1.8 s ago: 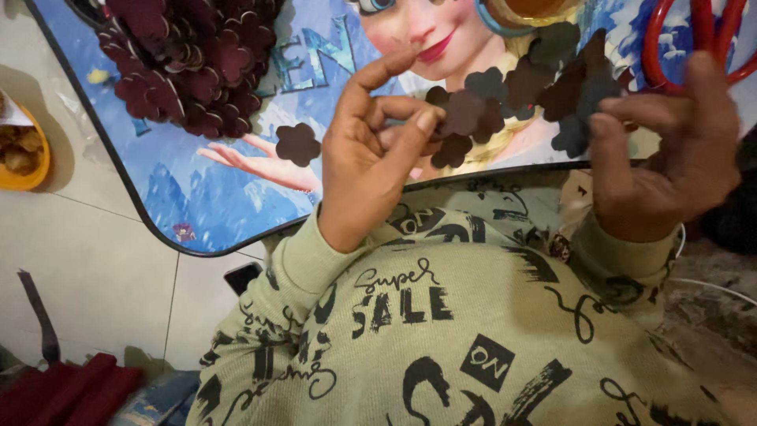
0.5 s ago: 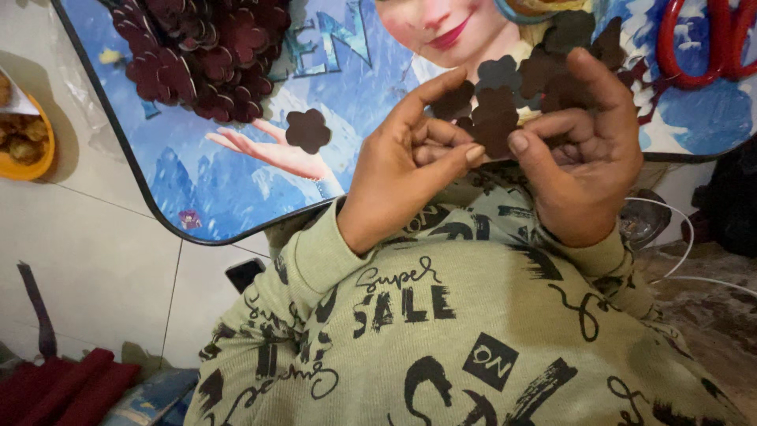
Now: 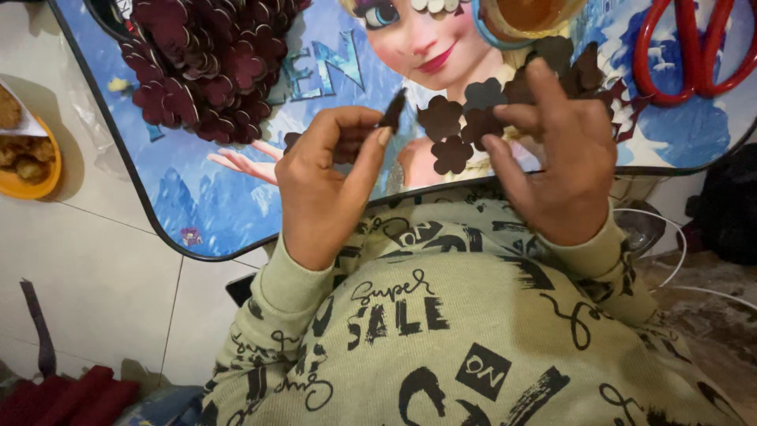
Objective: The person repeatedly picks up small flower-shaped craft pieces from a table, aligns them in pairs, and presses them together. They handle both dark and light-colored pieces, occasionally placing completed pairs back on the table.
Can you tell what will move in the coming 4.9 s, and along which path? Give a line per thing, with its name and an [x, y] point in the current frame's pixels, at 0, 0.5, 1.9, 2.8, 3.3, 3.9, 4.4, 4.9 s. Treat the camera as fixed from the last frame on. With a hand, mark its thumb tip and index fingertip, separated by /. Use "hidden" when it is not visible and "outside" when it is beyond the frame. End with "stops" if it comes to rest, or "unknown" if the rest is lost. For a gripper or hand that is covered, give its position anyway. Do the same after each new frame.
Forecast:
dark brown flower cutout with grey back: [393, 110] [413, 73] stops
dark brown flower cutout: [480, 128] [480, 128] [501, 150] [431, 145] [392, 142] stops
dark grey flower cutout: [484, 95] [484, 95] [525, 133] [507, 98] stops
maroon flower cutout with white back: hidden hidden hidden hidden hidden [462, 84] [468, 113] [466, 115]
left hand: [382, 132]/[371, 118] [455, 141]/[453, 113] [473, 150]/[471, 98] [452, 10]/outside outside [439, 98]/[430, 37] [447, 120]/[446, 54] [444, 115]/[434, 45]
right hand: [496, 132]/[545, 61] [496, 146]/[538, 83] [543, 136]/[618, 62] [554, 88]/[584, 29] [500, 58]/[538, 2] [511, 78]/[558, 46] [503, 129]/[482, 109] [500, 137]/[479, 119]

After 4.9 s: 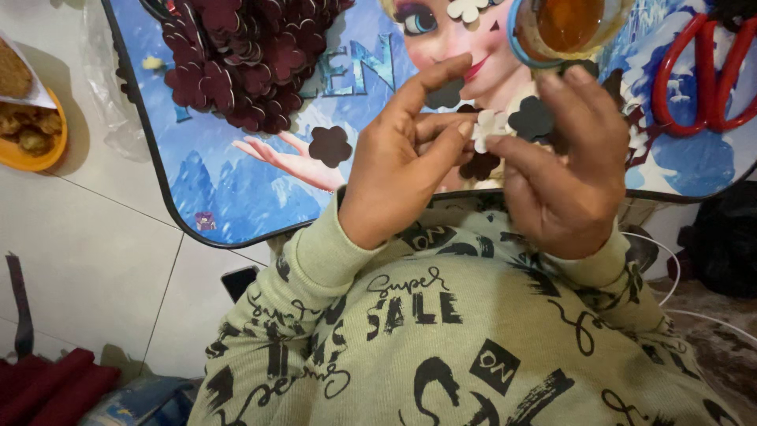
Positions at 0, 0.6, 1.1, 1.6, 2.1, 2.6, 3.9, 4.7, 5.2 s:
dark brown flower cutout with grey back: [445, 90] [445, 90] [445, 90] [445, 90] [447, 78] [464, 130] [464, 166] stops
maroon flower cutout with white back: [490, 130] [461, 210] [510, 159] [492, 162] [578, 141] [560, 146] [477, 178] [472, 186] [472, 183]
left hand: [470, 128]/[466, 61] [452, 202]/[443, 189] [404, 151]/[394, 119] [418, 146]/[413, 119] [445, 96]/[448, 73] [427, 124]/[461, 100] [435, 137]/[481, 148] [444, 137]/[483, 160] [444, 138]/[482, 159]
right hand: [519, 153]/[502, 135] [483, 208]/[491, 186] [535, 161]/[575, 125] [521, 166]/[558, 122] [596, 147]/[645, 99] [582, 150]/[623, 91] [505, 168]/[535, 81] [495, 176]/[513, 83] [492, 173]/[515, 77]

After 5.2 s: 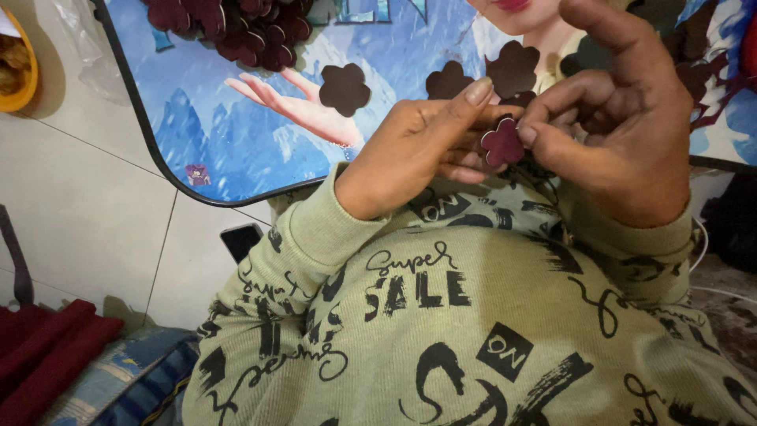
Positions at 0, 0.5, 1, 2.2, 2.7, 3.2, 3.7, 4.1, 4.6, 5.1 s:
dark brown flower cutout with grey back: [494, 125] [494, 124] [505, 126] [513, 128] [513, 127] [517, 126] [520, 122] [519, 120] [514, 123] [507, 129]
maroon flower cutout with white back: [503, 142] [500, 142] [506, 134] [513, 132] [515, 130] [517, 128] [522, 123] [521, 124] [515, 125] [509, 130]
left hand: [478, 85]/[514, 115] [479, 90]/[517, 111] [497, 138]/[516, 92] [502, 142]/[503, 59] [501, 140]/[501, 64] [506, 146]/[501, 53] [500, 132]/[495, 51] [499, 135]/[492, 53] [505, 140]/[498, 53] [500, 129]/[496, 60]
right hand: [527, 132]/[572, 11] [524, 129]/[572, 12] [549, 117]/[608, 18] [540, 127]/[595, 17] [538, 124]/[602, 13] [539, 121]/[609, 14] [546, 120]/[616, 13] [578, 101]/[628, 3] [545, 118]/[617, 13] [555, 102]/[624, 4]

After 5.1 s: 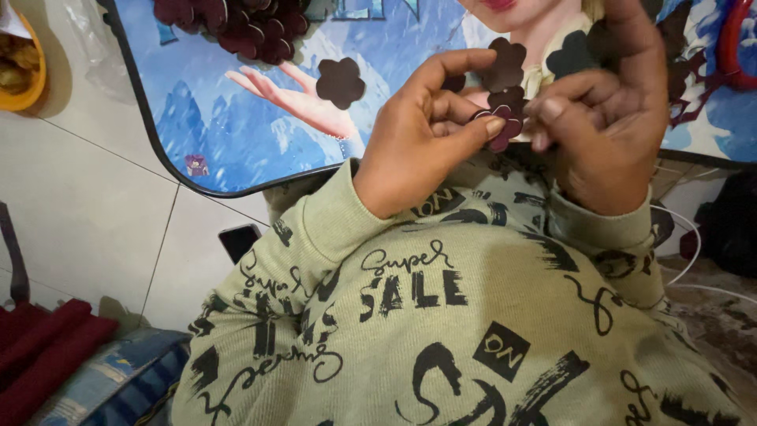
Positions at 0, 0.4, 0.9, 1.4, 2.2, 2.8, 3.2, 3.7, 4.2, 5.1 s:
dark brown flower cutout with grey back: [499, 124] [489, 78] [475, 46] [496, 61] [485, 107] [491, 97] [494, 98] [496, 103] [492, 101] [501, 102]
maroon flower cutout with white back: [502, 127] [492, 80] [475, 47] [496, 61] [499, 111] [520, 103] [507, 102] [508, 104] [506, 101] [502, 104]
left hand: [493, 125]/[488, 58] [469, 80]/[467, 34] [403, 40]/[449, 10] [460, 75]/[461, 17] [470, 95]/[476, 31] [468, 89]/[480, 27] [473, 90]/[487, 33] [476, 94]/[491, 45] [472, 86]/[489, 34] [483, 104]/[481, 34]
right hand: [546, 99]/[611, 5] [559, 88]/[614, 7] [561, 81]/[606, 9] [567, 80]/[619, 12] [520, 101]/[583, 50] [545, 105]/[626, 6] [533, 99]/outside [533, 97]/outside [529, 96]/outside [521, 106]/[592, 5]

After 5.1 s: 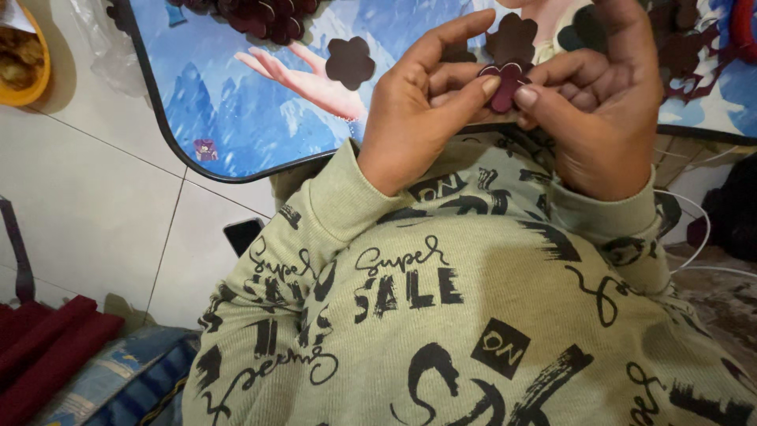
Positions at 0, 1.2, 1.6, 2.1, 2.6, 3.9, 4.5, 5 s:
dark brown flower cutout with grey back: [504, 85] [498, 83] [500, 84] [507, 78] [508, 82] [424, 14] hidden hidden
dark brown flower cutout: [459, 54] [459, 54] [459, 54] [459, 54] [459, 54] [459, 54] [459, 54] [460, 74]
maroon flower cutout with white back: [505, 88] [499, 84] [501, 85] [507, 80] [508, 83] [426, 12] hidden hidden
left hand: [487, 86]/[485, 15] [483, 82]/[478, 14] [485, 82]/[483, 16] [496, 103]/[487, 13] [496, 94]/[491, 19] [394, 24]/outside outside [372, 64]/[357, 27]
right hand: [524, 89]/outside [554, 72]/outside [523, 84]/outside [529, 76]/outside [528, 80]/outside [551, 92]/outside [479, 77]/outside [475, 67]/outside

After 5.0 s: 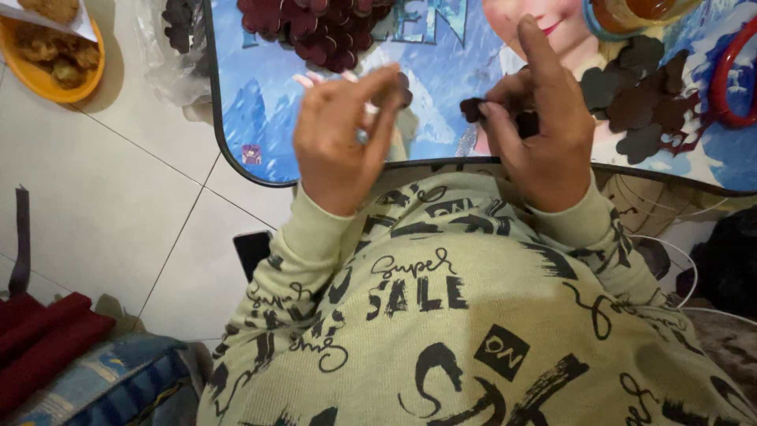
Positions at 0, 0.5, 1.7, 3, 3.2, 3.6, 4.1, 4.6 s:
dark brown flower cutout: [474, 109] [454, 91] [454, 91] [454, 91] [454, 91] [454, 91] [462, 94] [481, 128]
maroon flower cutout with white back: hidden hidden [505, 49] [509, 98] [509, 113] [483, 167] [611, 113] [598, 136]
left hand: [401, 93]/[393, 61] [469, 46]/[480, 0] [490, 65]/outside [485, 108]/[468, 20] [480, 116]/[463, 33] [456, 156]/[453, 114] [449, 104]/[450, 73] [469, 121]/[476, 105]
right hand: [487, 104]/[532, 34] [535, 66]/outside [584, 72]/[639, 39] [538, 138]/[523, 111] [558, 129]/[578, 100] [510, 171]/[553, 122] [629, 135]/[699, 95] [622, 142]/[692, 91]

